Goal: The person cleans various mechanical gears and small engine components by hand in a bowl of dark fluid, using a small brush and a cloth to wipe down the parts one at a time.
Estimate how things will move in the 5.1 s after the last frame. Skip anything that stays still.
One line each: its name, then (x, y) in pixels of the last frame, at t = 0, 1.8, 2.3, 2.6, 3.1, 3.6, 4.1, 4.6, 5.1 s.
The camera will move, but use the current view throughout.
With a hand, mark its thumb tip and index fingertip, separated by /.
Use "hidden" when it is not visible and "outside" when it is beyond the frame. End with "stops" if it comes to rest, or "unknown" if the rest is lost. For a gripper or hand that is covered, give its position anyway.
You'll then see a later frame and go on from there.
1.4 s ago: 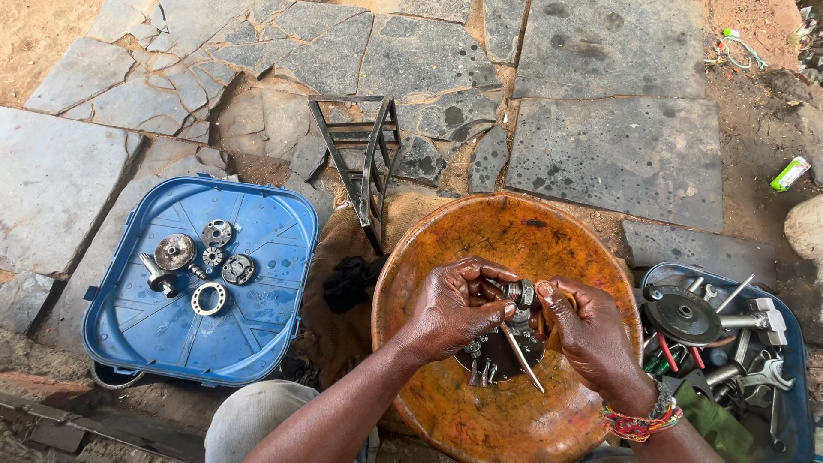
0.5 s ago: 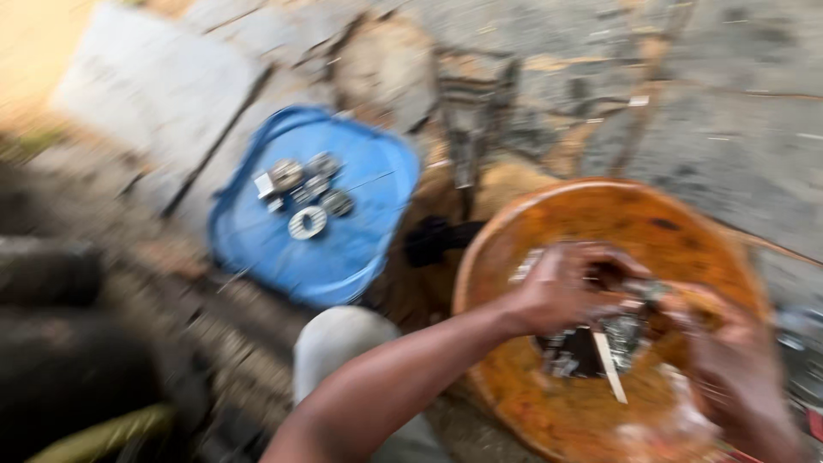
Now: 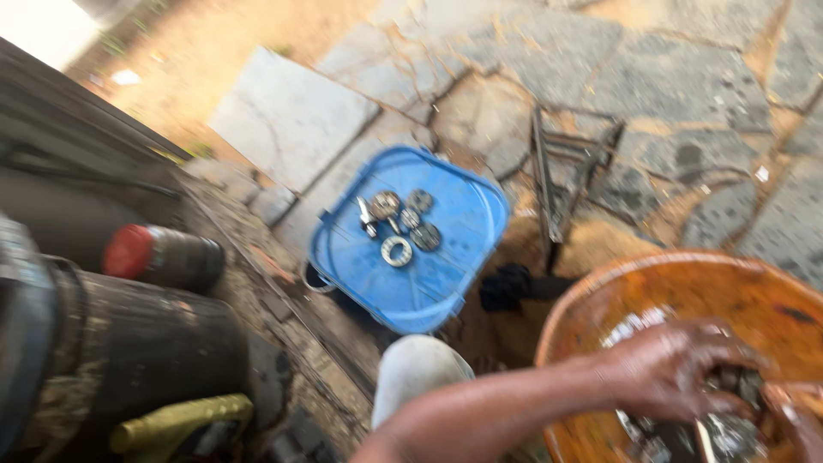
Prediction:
short cylindrical metal bushing: (738, 382) (365, 248) (375, 255) (384, 261) stops
orange-brown cleaning cloth: hidden hidden hidden hidden outside (739, 443) (697, 426) (791, 412) (779, 407)
small metal plunger with thin pin: hidden hidden hidden hidden hidden hidden hidden (722, 371) (740, 385)
left hand: (759, 419)/(761, 379) (374, 252)/(368, 241) (388, 220)/(372, 207) (521, 201)/(513, 175) (706, 386)/(698, 365) (671, 354)/(667, 356) (643, 395)/(662, 390) (711, 386)/(723, 367) (734, 393)/(738, 380)

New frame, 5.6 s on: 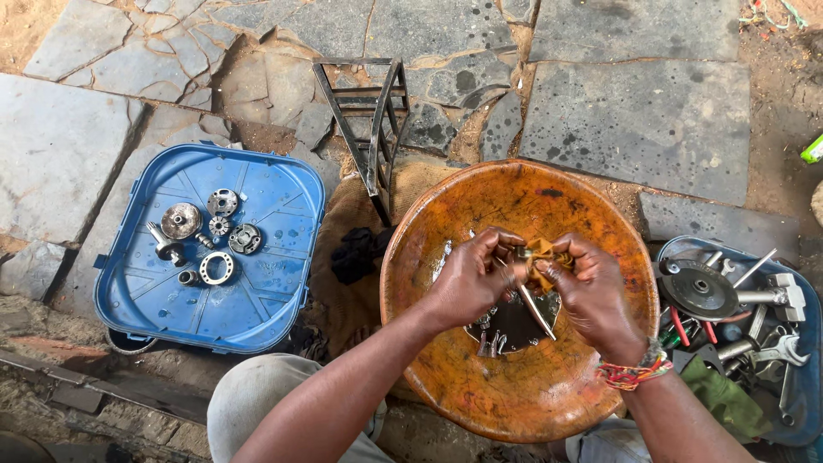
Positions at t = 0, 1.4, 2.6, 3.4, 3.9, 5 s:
orange-brown cleaning cloth: (544, 261) (531, 302) (524, 278) (542, 271) (540, 275) (551, 251)
small metal plunger with thin pin: (522, 255) (500, 239) (500, 275) (519, 266) hidden (529, 270)
left hand: (523, 260)/(518, 253) (499, 251)/(496, 231) (498, 268)/(501, 282) (508, 275)/(517, 260) (513, 269)/(503, 257) (519, 281)/(532, 266)
right hand: (540, 266)/(542, 257) (532, 307)/(519, 298) (509, 295)/(513, 279) (539, 271)/(539, 258) (526, 277)/(526, 266) (542, 250)/(539, 244)

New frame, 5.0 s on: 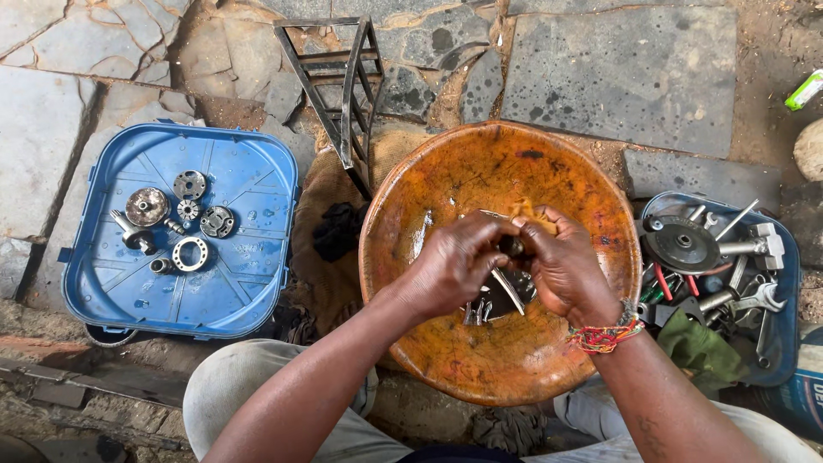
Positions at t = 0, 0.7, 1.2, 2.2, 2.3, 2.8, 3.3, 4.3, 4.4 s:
orange-brown cleaning cloth: (532, 221) (537, 233) (543, 218) (540, 243) (537, 230) (519, 222) (560, 222) (513, 271) (513, 271)
small metal plunger with thin pin: (511, 242) (505, 232) (488, 211) (475, 210) (477, 214) hidden hidden (526, 211) (524, 211)
left hand: (500, 254)/(513, 238) (497, 236)/(492, 242) (478, 216)/(490, 217) (468, 216)/(477, 200) (468, 219)/(481, 209) (497, 247)/(513, 255) (491, 245)/(502, 241) (501, 240)/(497, 226) (501, 239)/(497, 229)
right hand: (523, 220)/(520, 215) (515, 242)/(521, 231) (532, 232)/(529, 221) (539, 226)/(531, 221) (533, 225)/(528, 215) (500, 215)/(493, 224) (538, 224)/(544, 212) (524, 223)/(521, 193) (525, 223)/(524, 193)

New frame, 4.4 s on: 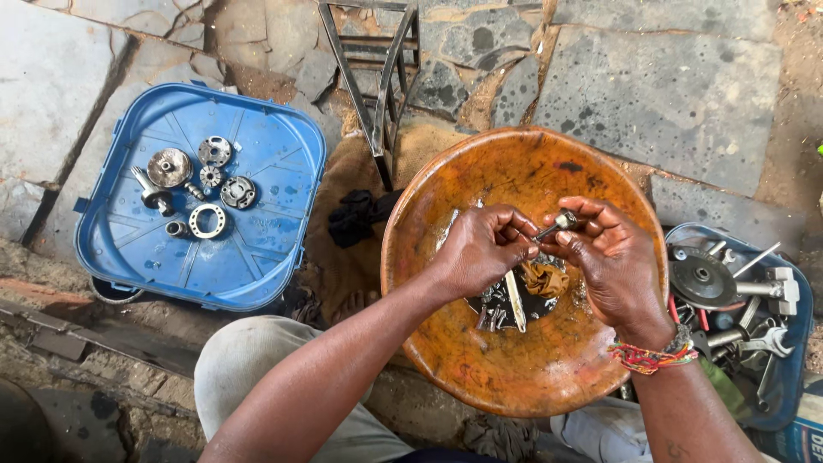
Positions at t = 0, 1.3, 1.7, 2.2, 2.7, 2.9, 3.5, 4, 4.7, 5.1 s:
small metal plunger with thin pin: (563, 221) (561, 220) (560, 221) (559, 224) (558, 221) (558, 222) (559, 221) (560, 214) (539, 225) (538, 227)
left hand: (535, 246)/(532, 235) (521, 216)/(517, 220) (510, 208)/(507, 205) (527, 228)/(526, 222) (527, 233)/(525, 224) (527, 235)/(525, 227) (531, 237)/(527, 231) (518, 230)/(512, 217) (527, 235)/(533, 219) (527, 235)/(528, 222)
right hand: (562, 233)/(564, 203) (565, 237)/(568, 217) (557, 235)/(564, 214) (555, 238)/(561, 212) (556, 237)/(563, 210) (557, 236)/(564, 211) (557, 234)/(563, 210) (564, 233)/(569, 205) (543, 246)/(549, 212) (546, 243)/(546, 211)

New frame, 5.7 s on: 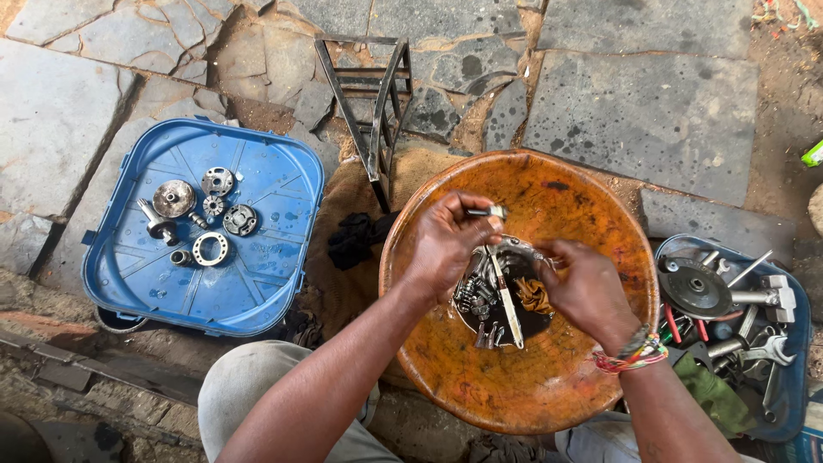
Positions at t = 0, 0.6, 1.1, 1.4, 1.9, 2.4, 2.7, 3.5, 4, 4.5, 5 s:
orange-brown cleaning cloth: (534, 296) (521, 287) (545, 257) (535, 246) (549, 256) (562, 266) (565, 264) (568, 267) (561, 265) (567, 269) (558, 271)
small metal plunger with thin pin: (495, 212) (496, 224) (518, 259) (511, 267) (519, 261) (529, 253) (530, 249) (530, 249) (532, 247) (533, 248) (526, 251)
left hand: (497, 225)/(490, 209) (500, 236)/(502, 212) (508, 265)/(512, 257) (525, 289)/(523, 275) (523, 260)/(526, 258) (523, 255)/(524, 247) (528, 264)/(524, 247) (523, 259)/(525, 244) (517, 251)/(521, 240) (512, 246)/(514, 245) (513, 239)/(504, 252)
right hand: (536, 267)/(537, 245) (530, 298)/(515, 275) (542, 244)/(528, 237) (531, 239)/(520, 239) (574, 230)/(562, 238) (535, 269)/(533, 239) (535, 268)/(535, 242) (535, 270)/(536, 239) (546, 259)/(540, 243) (538, 267)/(534, 238) (529, 273)/(527, 242)

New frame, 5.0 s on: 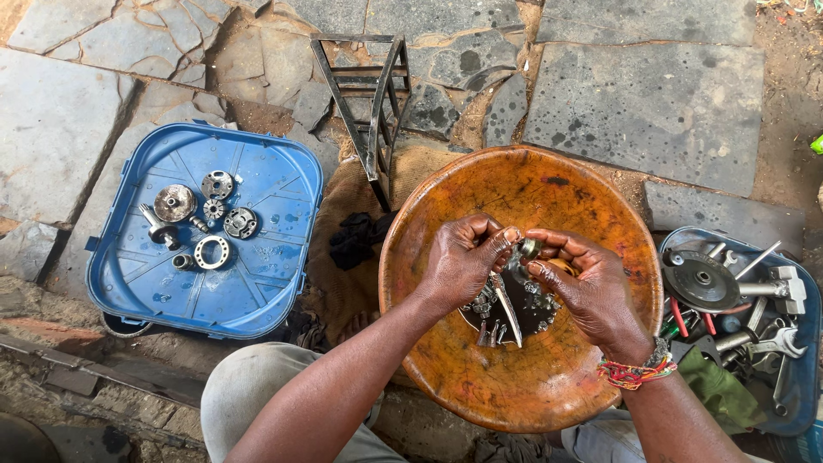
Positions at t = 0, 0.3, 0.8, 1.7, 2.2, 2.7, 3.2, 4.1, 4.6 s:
orange-brown cleaning cloth: (558, 268) (558, 268) (558, 266) (592, 256) (589, 249) hidden hidden (526, 283) (505, 272)
small metal plunger with thin pin: (529, 247) (527, 248) (532, 243) (510, 232) (514, 253) (226, 227) (223, 269) stops
left hand: (515, 235)/(506, 248) (513, 232)/(500, 256) (522, 251)/(524, 235) (509, 244)/(504, 230) (506, 264)/(511, 235) (230, 231)/(218, 226) (231, 274)/(222, 268) (484, 251)/(486, 254) (475, 291)/(478, 285)
right hand: (532, 269)/(530, 237) (530, 269)/(528, 240) (539, 260)/(532, 234) (567, 245)/(565, 231) (583, 219)/(571, 209) unknown

